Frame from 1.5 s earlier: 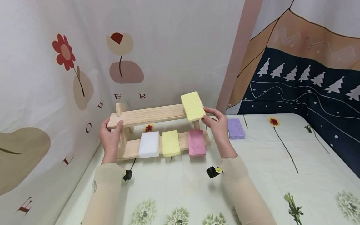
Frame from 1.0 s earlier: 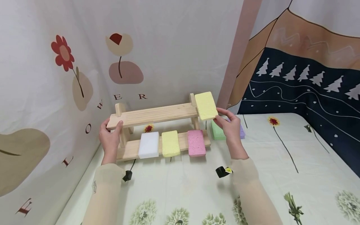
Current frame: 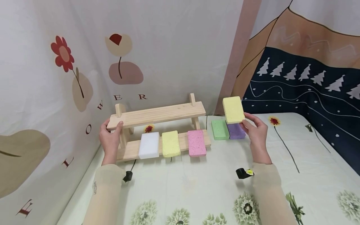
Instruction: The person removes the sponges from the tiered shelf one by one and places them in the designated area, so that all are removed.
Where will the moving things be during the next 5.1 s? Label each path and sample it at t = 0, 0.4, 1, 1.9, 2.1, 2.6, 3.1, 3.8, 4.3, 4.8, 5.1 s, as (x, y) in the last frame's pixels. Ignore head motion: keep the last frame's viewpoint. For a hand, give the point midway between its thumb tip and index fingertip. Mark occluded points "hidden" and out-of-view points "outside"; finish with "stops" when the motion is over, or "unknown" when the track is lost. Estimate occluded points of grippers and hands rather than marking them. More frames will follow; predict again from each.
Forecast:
yellow sponge: (233, 110) (243, 113) (253, 121) (251, 127) stops
right hand: (239, 116) (250, 120) (258, 127) (256, 132) (256, 132) (257, 132) (260, 132) (257, 131) (249, 130) (235, 132) (226, 135)

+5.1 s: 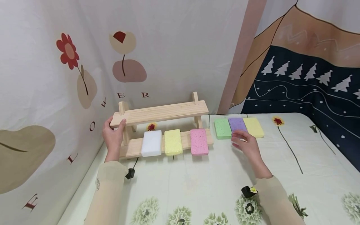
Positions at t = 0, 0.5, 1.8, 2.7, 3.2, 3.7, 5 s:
pink sponge: (200, 141) (200, 141) (199, 142) (209, 141) (219, 139) (228, 139) (254, 138)
right hand: (229, 134) (216, 139) (202, 145) (214, 144) (224, 143) (232, 142) (257, 142)

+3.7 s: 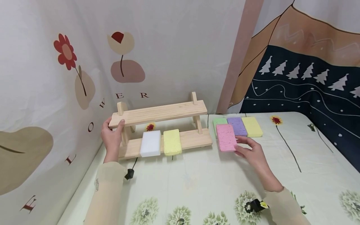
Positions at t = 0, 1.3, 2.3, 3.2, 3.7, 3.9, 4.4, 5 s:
pink sponge: (227, 138) (252, 136) (259, 142) (260, 146) stops
right hand: (231, 141) (256, 141) (264, 147) (267, 150) (270, 150) (270, 149) (268, 144) (255, 141)

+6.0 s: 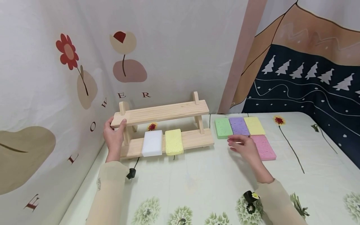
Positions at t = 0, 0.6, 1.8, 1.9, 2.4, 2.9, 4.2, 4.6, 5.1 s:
yellow sponge: (174, 142) (174, 142) (174, 142) (174, 142) (174, 142) (181, 143) (217, 144) (226, 143) (235, 144)
right hand: (225, 140) (208, 139) (181, 145) (180, 145) (176, 145) (185, 146) (223, 147) (231, 147) (241, 147)

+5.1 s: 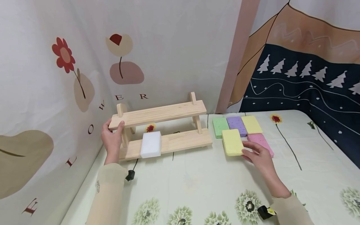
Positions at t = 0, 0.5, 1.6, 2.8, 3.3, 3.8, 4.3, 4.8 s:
yellow sponge: (233, 142) (239, 144) (243, 147) stops
right hand: (239, 146) (244, 148) (247, 154) (247, 150) (233, 145) (215, 141) (194, 143) (171, 146)

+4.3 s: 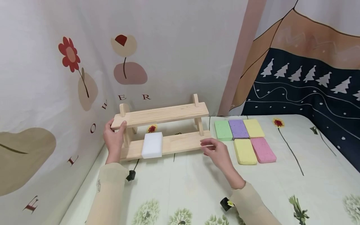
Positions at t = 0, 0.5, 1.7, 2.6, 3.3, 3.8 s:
white sponge: (152, 145) (152, 145) (151, 145) (176, 145) (215, 142) (227, 146)
right hand: (196, 144) (172, 147) (153, 152) (182, 149) (222, 147) (234, 151)

